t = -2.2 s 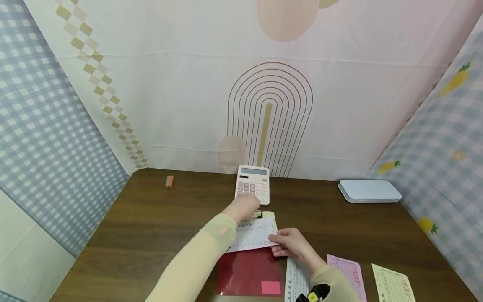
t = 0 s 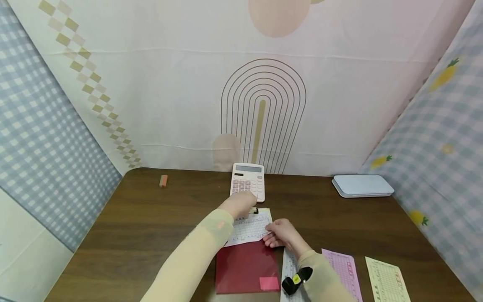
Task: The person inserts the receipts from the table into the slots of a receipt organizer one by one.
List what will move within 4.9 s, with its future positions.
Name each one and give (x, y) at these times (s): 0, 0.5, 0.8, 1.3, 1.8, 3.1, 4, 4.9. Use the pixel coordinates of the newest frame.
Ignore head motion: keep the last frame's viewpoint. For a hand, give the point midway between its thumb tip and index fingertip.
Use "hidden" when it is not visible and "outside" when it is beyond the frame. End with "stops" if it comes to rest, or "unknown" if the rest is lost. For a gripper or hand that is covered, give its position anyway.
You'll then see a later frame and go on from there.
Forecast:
white paper receipt: (289, 272) (289, 272) (289, 272) (289, 272) (289, 272) (289, 272) (289, 272) (304, 277)
right hand: (268, 229) (270, 228) (269, 229) (270, 229) (269, 227) (278, 225) (292, 246) (300, 252)

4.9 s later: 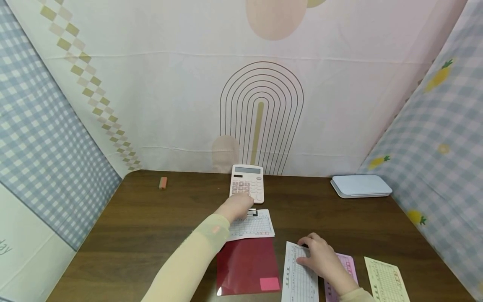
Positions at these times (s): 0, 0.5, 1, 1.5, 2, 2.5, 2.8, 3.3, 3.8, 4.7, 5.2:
white paper receipt: (300, 274) (301, 274) (304, 273) (307, 271) (312, 268) (297, 249) (284, 248) (271, 246) (263, 241) (252, 238) (251, 238)
right hand: (299, 252) (300, 250) (311, 247) (316, 246) (324, 242) (321, 236) (309, 236) (294, 235) (285, 234) (274, 232) (273, 232)

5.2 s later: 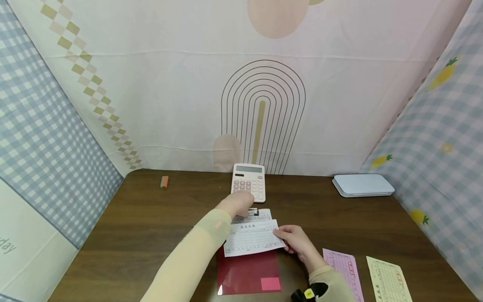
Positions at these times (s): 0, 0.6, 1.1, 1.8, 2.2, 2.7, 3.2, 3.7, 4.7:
white paper receipt: (253, 237) (249, 234) (249, 232) (249, 230) (249, 229) (249, 228) (249, 227) stops
right hand: (275, 232) (271, 230) (269, 227) (268, 227) (268, 226) (267, 224) (268, 222) (268, 222) (267, 218)

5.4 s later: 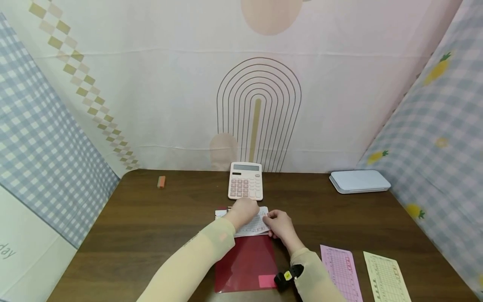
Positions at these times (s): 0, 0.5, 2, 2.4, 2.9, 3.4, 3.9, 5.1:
pink paper receipt: (340, 273) (340, 273) (340, 273) (340, 273) (340, 276) (342, 274) (336, 275) (319, 262)
right hand: (266, 218) (268, 221) (325, 239) (338, 250) (337, 253) (339, 257) (339, 259) (343, 254)

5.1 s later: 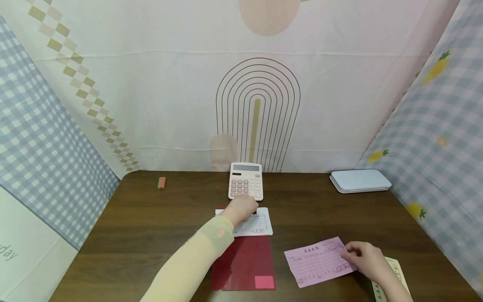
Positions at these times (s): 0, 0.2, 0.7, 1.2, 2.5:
pink paper receipt: (320, 262) (318, 257) (313, 251) (307, 247) (270, 239)
right hand: (344, 254) (343, 253) (338, 250) (332, 247) (292, 236)

